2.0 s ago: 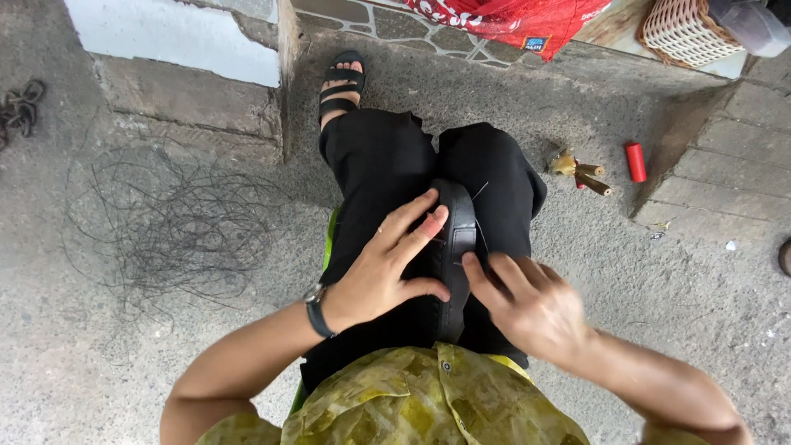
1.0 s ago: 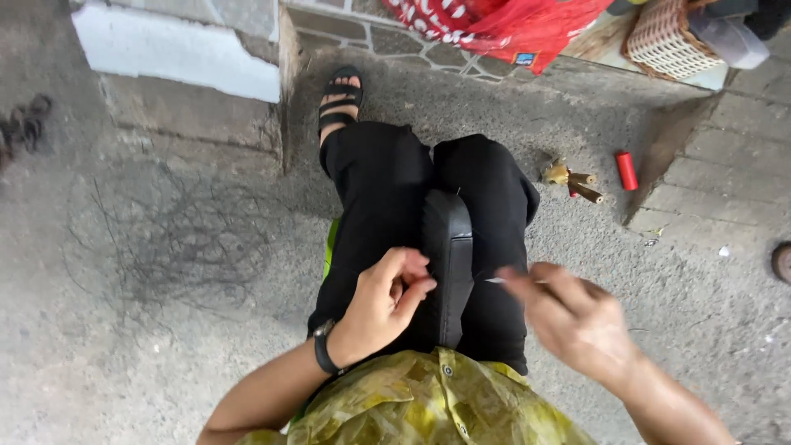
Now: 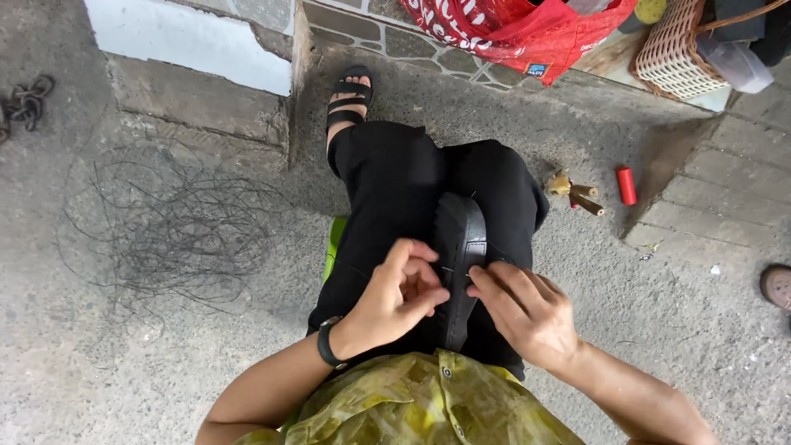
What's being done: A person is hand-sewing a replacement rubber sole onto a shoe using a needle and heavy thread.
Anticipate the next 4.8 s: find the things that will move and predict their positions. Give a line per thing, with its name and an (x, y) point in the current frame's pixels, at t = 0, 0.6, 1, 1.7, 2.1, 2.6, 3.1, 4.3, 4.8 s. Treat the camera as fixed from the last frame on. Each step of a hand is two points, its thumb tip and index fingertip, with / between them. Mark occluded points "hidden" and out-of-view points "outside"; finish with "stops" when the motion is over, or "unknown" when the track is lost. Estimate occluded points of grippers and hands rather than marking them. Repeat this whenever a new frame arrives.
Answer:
wooden-handled sewing awl: (489, 281) (502, 288) (517, 293) (502, 275) (502, 274) (493, 274) (514, 286) (512, 300) (523, 288)
black sewing thread: (426, 269) (492, 251) (484, 271) (431, 216) (379, 227) (421, 262) (368, 267) (374, 271) (493, 263)
left hand: (445, 290)/(431, 261) (460, 302)/(459, 300) (449, 304)/(420, 283) (424, 217)/(427, 171) (457, 298)/(458, 217) (449, 296)/(422, 293) (459, 274)/(449, 266) (474, 304)/(458, 301) (453, 302)/(423, 269)
right hand: (472, 289)/(476, 273) (502, 299)/(490, 289) (498, 321)/(508, 257) (510, 283)/(479, 263) (506, 278)/(476, 265) (478, 285)/(481, 264) (524, 284)/(493, 263) (510, 307)/(508, 287) (509, 316)/(522, 263)

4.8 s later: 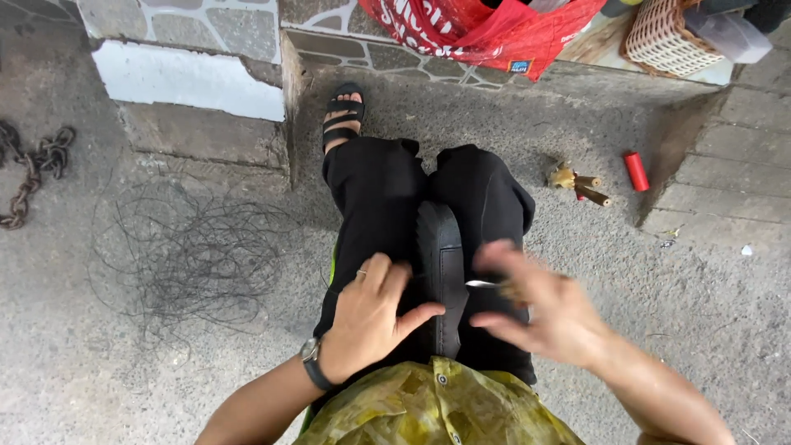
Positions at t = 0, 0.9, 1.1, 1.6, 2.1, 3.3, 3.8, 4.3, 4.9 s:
wooden-handled sewing awl: (506, 289) (485, 272) (485, 270) (474, 266) (468, 270) (471, 273) (502, 309) (550, 294) (504, 298)
black sewing thread: (476, 266) (425, 238) (430, 244) (420, 252) (411, 261) (419, 260) (356, 262) (474, 249) (462, 274)
left hand: (440, 307)/(409, 277) (440, 302)/(430, 210) (442, 296)/(434, 217) (449, 300)/(439, 218) (427, 281)/(416, 268) (423, 270)/(401, 255) (455, 284)/(450, 286) (449, 305)/(432, 282) (417, 262)/(438, 284)
right hand: (495, 318)/(502, 264) (489, 274)/(457, 262) (488, 273)/(455, 262) (472, 271)/(460, 263) (460, 285)/(457, 264) (452, 286)/(459, 266) (537, 310)/(485, 292) (551, 304)/(530, 260) (490, 300)/(472, 288)

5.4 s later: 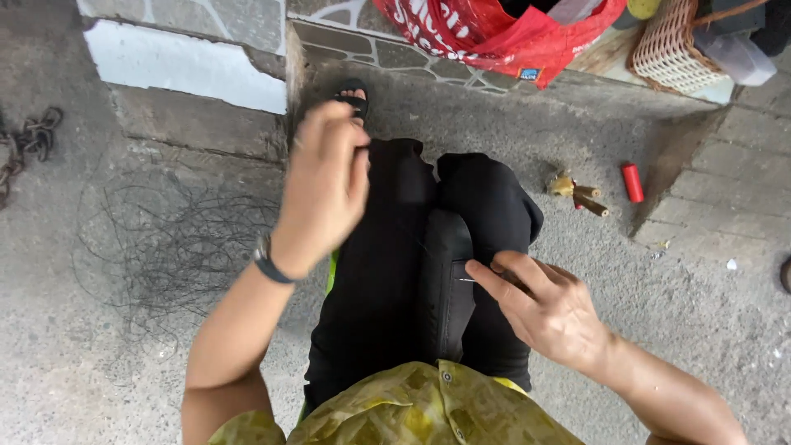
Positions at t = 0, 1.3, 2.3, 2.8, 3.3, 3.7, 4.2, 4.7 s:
wooden-handled sewing awl: (499, 278) (480, 279) (560, 301) (521, 302) (502, 264) (498, 265) (510, 272) (484, 266)
black sewing thread: (402, 229) (424, 264) (500, 277) (465, 259) (401, 241) (358, 229) stops
left hand: (385, 156)/(370, 160) (431, 285)/(431, 280) (461, 315)/(443, 279) (429, 171)/(464, 201) (435, 256)/(433, 214) (447, 281)/(439, 247) stops
right hand: (500, 282)/(473, 266) (468, 289)/(472, 271) (549, 298)/(536, 287) (488, 290)/(477, 285) (506, 268)/(472, 259) (511, 266)/(466, 257) (527, 264)/(469, 255) (493, 260)/(465, 254)

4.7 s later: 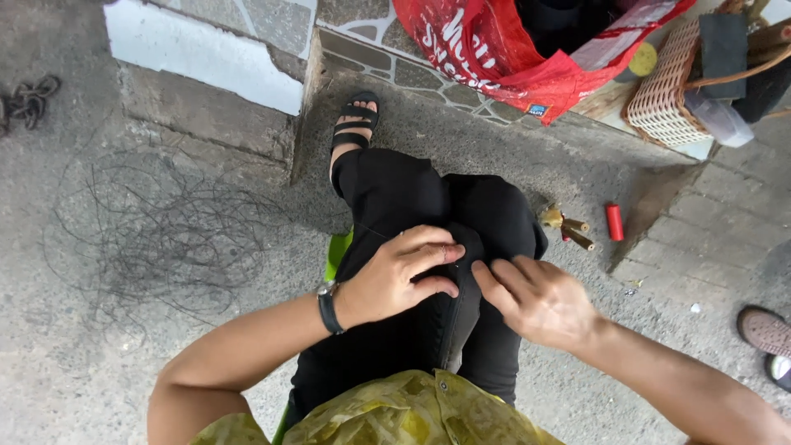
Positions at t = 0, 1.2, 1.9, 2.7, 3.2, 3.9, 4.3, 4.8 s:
black shoe with rubber sole: (455, 297) (471, 293) (469, 295) (467, 291) (469, 305) (462, 307) (462, 304) (466, 299)
wooden-handled sewing awl: (497, 278) (520, 292) (531, 322) (512, 280) (522, 292) (495, 287) (497, 293) (597, 323)
black sewing thread: (377, 232) (476, 285) (473, 275) (446, 254) (417, 252) (376, 251) (447, 274) (500, 287)
left hand: (460, 290)/(461, 254) (473, 295)/(478, 299) (467, 300)/(432, 281) (447, 280)/(420, 255) (436, 274)/(440, 218) (470, 305)/(474, 246) (447, 299)/(455, 292) (473, 303)/(471, 275)
right hand: (505, 273)/(481, 265) (520, 308)/(506, 289) (507, 290)/(507, 301) (489, 259)/(476, 241) (521, 296)/(490, 285) (494, 286)/(486, 282) (485, 303)/(490, 284) (591, 319)/(540, 291)

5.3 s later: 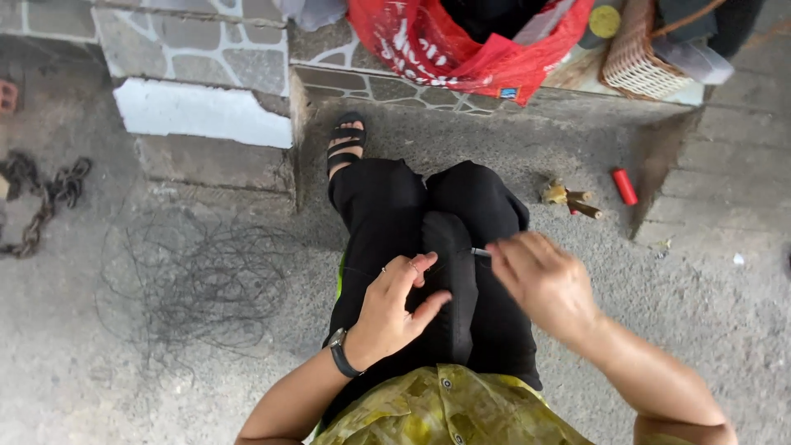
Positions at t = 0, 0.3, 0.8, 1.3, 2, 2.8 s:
black shoe with rubber sole: (449, 287) (448, 287) (449, 283) (459, 287) (500, 284) (497, 275)
wooden-handled sewing awl: (507, 258) (492, 264) (486, 295) (508, 277) (597, 235) (582, 304)
black sewing thread: (457, 255) (444, 256) (410, 251) hidden hidden hidden
small red thread snips: (573, 213) (573, 213) (573, 213) (573, 213) (579, 236) (590, 275)
left hand: (445, 294)/(433, 257) (440, 293)/(429, 263) (345, 237)/(335, 214) (423, 281)/(412, 266) (497, 277)/(499, 243) (491, 249)/(471, 251)
right hand: (485, 268)/(487, 262) (477, 266)/(469, 254) (475, 306)/(472, 309) (483, 283)/(495, 290) (607, 210)/(601, 213) (599, 271)/(598, 268)

